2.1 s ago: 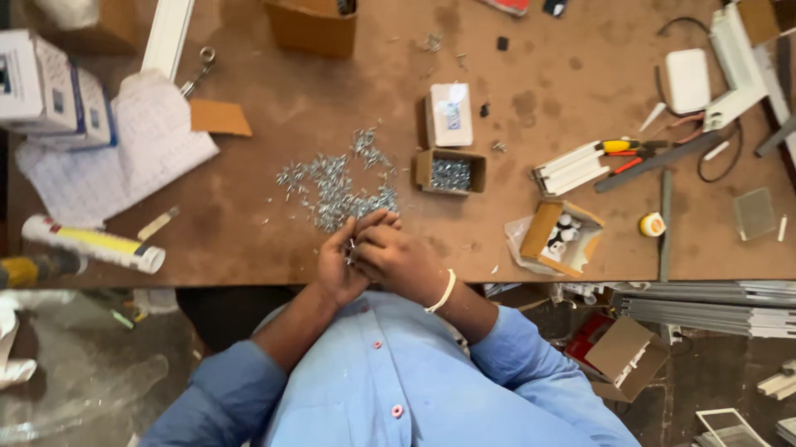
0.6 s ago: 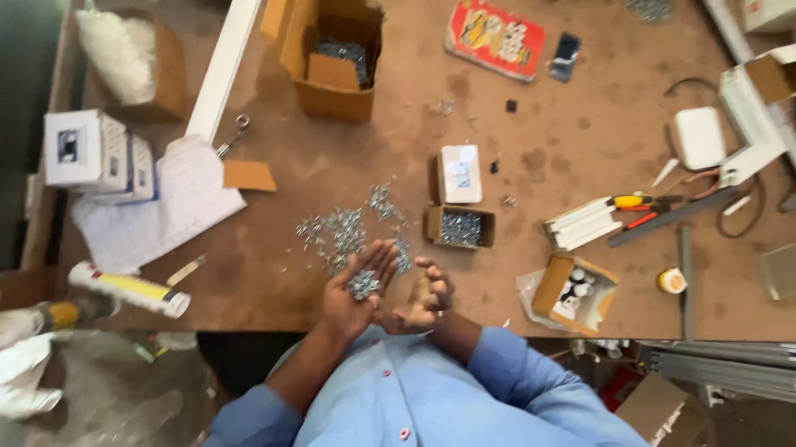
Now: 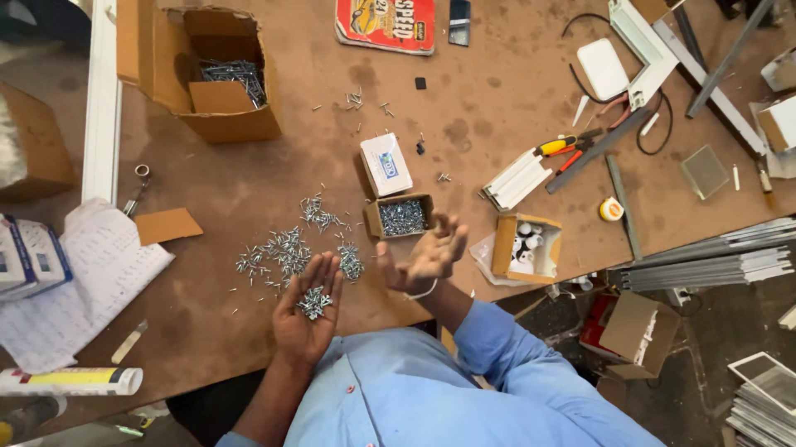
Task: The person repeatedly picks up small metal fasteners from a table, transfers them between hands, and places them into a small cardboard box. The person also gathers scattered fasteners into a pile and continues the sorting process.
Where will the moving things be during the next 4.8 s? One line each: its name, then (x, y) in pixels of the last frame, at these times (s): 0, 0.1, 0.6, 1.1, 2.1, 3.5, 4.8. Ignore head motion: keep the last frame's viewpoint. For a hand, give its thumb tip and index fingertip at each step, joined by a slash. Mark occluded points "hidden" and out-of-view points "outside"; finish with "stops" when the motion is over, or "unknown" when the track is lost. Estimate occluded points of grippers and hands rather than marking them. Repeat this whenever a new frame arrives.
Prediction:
handful of small silver screws: (315, 302) (313, 305) (316, 309) (308, 302) (323, 303) (317, 313) (278, 321)
left hand: (292, 277)/(317, 260) (287, 279)/(312, 260) (295, 280)/(326, 260) (279, 275)/(323, 252) (310, 274)/(336, 269) (304, 282)/(310, 313) (262, 293)/(272, 313)
right hand: (386, 244)/(450, 256) (392, 241)/(458, 247) (401, 359)/(418, 280) (314, 314)/(301, 296) (431, 204)/(430, 190) (366, 279)/(360, 284) (449, 201)/(449, 192)

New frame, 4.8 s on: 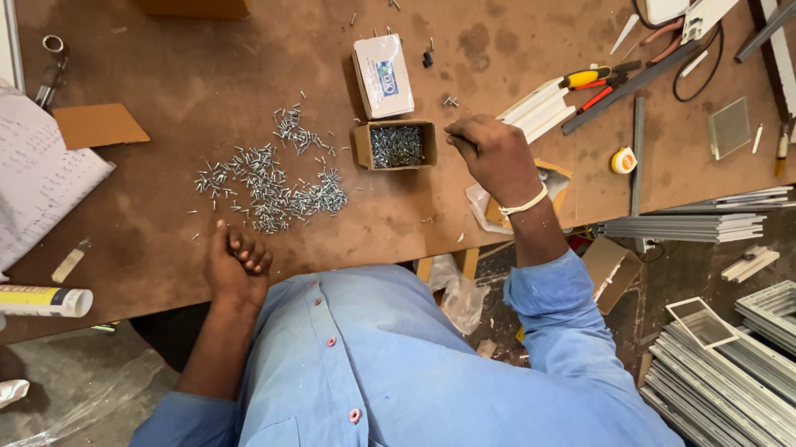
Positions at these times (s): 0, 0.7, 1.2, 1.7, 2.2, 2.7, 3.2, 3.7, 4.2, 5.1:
handful of small silver screws: (240, 255) (232, 276) (241, 321) (232, 317) (216, 316) (213, 321) (217, 314) (220, 315) (211, 307) (202, 309)
pile of loose silver screws: (274, 180) (274, 180) (262, 193) (247, 187) (220, 199) (225, 177) (232, 187) (232, 187) (237, 182) (261, 169)
left hand: (220, 222)/(232, 246) (214, 253)/(231, 266) (229, 299)/(243, 314) (219, 298)/(233, 310) (207, 296)/(221, 308) (202, 297)/(213, 314) (204, 291)/(214, 310) (207, 293)/(220, 306) (199, 285)/(214, 295) (189, 285)/(207, 293)
right hand: (450, 140)/(452, 129) (357, 248)/(349, 205) (283, 201)/(298, 153) (259, 166)/(273, 122) (168, 185)/(162, 144) (195, 212)/(188, 203) (252, 147)/(265, 101) (195, 122)/(187, 65) (140, 195)/(127, 144) (197, 212)/(179, 201)

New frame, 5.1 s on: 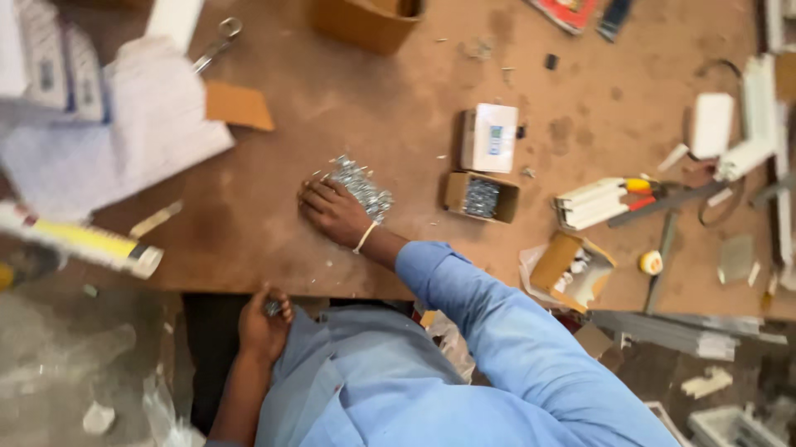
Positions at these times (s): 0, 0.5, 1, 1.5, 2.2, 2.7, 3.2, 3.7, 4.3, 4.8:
handful of small silver screws: (271, 307) (276, 298) (286, 308) (290, 302) (296, 311) (292, 309) (284, 309) (292, 309) (292, 302) (289, 297)
pile of loose silver screws: (361, 189) (350, 204) (350, 204) (350, 204) (350, 204) (350, 204) (350, 204) (344, 212) (353, 206) (342, 209)
left hand: (265, 279)/(280, 291) (270, 268)/(283, 279) (292, 278)/(300, 284) (291, 275)/(300, 294) (302, 284)/(318, 295) (302, 295)/(312, 271) (286, 287)/(309, 275) (290, 285)/(310, 262) (290, 289)/(302, 256) (282, 289)/(297, 249)
right hand: (308, 214)/(298, 200) (399, 100)/(437, 57) (589, 41)/(655, 48) (463, 176)/(522, 166) (389, 117)/(430, 76) (486, 66)/(556, 44) (607, 54)/(668, 67) (315, 202)/(330, 148) (357, 125)/(405, 84) (332, 230)/(320, 187)

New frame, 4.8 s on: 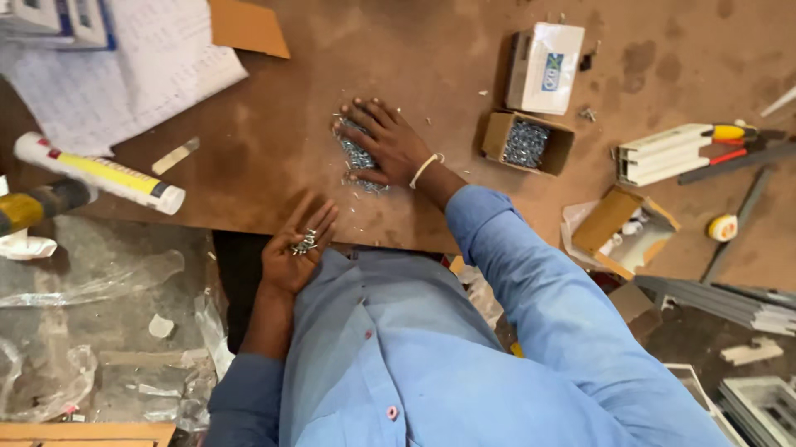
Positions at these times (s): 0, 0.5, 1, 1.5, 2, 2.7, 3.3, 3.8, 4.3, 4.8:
handful of small silver screws: (305, 242) (307, 242) (330, 219) (345, 215) (328, 219) (347, 211) (296, 268) (328, 274) (399, 252) (419, 263)
pile of loose silver screws: (363, 149) (378, 160) (380, 153) (389, 157) stops
small open cardboard box of screws: (527, 144) (527, 144) (527, 144) (527, 144) (527, 144) (527, 144) (527, 144) (527, 144) (531, 151) (487, 186)
left hand: (297, 234)/(314, 192) (288, 215)/(324, 201) (314, 196)/(348, 175) (332, 189)/(359, 184) (327, 184)/(333, 197) (335, 183)/(367, 177) (277, 248)/(296, 239) (310, 250)/(331, 237) (394, 224)/(417, 220) (425, 238)/(456, 246)
right hand: (351, 173)/(337, 124) (353, 165)/(350, 149) (379, 109)/(386, 115) (361, 174)/(358, 187) (328, 200)/(335, 209) (447, 167)/(440, 169) (385, 259)/(383, 242) (455, 190)/(460, 187) (504, 181)/(522, 166) (473, 218)/(474, 205)

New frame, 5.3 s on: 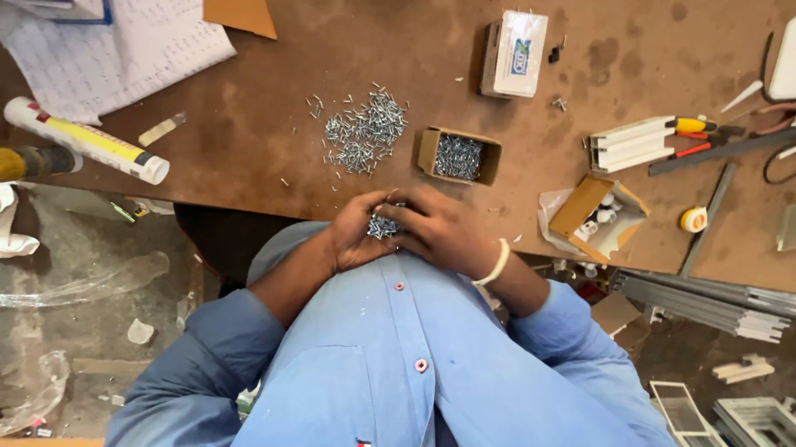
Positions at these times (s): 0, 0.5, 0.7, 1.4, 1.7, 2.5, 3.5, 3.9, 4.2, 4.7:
handful of small silver screws: (382, 226) (383, 212) (380, 210) (375, 209) (369, 209) (381, 210) (382, 208) (384, 208) (369, 211) (384, 208)
left hand: (393, 192)/(414, 198) (388, 185)/(416, 191) (383, 182)/(410, 185) (378, 170)/(395, 180) (382, 176)/(405, 183) (382, 180)/(404, 188) (383, 176)/(407, 185) (387, 171)/(418, 179) (384, 172)/(407, 184) (386, 178)/(404, 188)
right hand: (396, 243)/(389, 216) (416, 238)/(412, 226) (487, 197)/(495, 187) (383, 228)/(376, 190) (391, 223)/(381, 212) (506, 178)/(506, 164) (508, 171)/(514, 161) (409, 223)/(404, 194) (387, 224)/(379, 213) (482, 174)/(479, 162)

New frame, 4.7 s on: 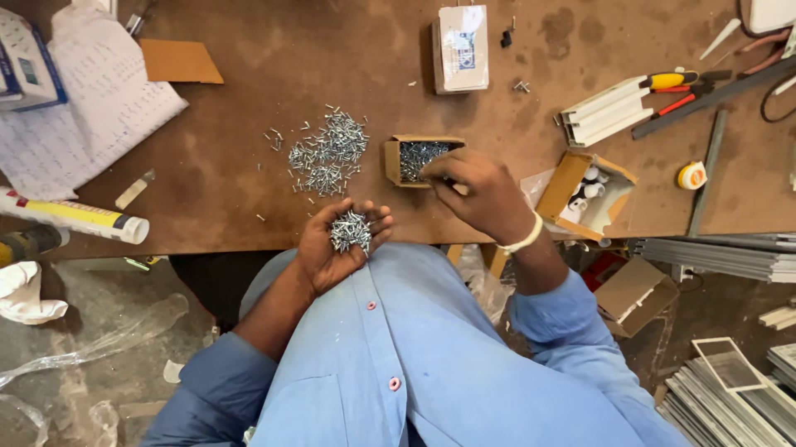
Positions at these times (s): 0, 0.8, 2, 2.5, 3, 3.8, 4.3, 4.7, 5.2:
handful of small silver screws: (350, 231) (343, 256) (301, 224) (314, 223) (371, 172) (319, 180) (350, 197) (349, 198) (355, 181)
left hand: (348, 200)/(366, 208) (331, 225)/(360, 227) (250, 217)/(308, 194) (312, 218)/(332, 179) (333, 134)/(370, 130) (320, 152)/(344, 159) (355, 165)/(382, 179) (356, 167)/(387, 174) (363, 154)/(384, 164)
right hand: (432, 184)/(426, 172) (415, 194)/(407, 180) (333, 190)/(310, 177) (346, 182)/(328, 167) (415, 172)/(382, 138) (421, 180)/(420, 140) (402, 174)/(387, 172) (343, 219)/(363, 178) (378, 186)/(380, 171)

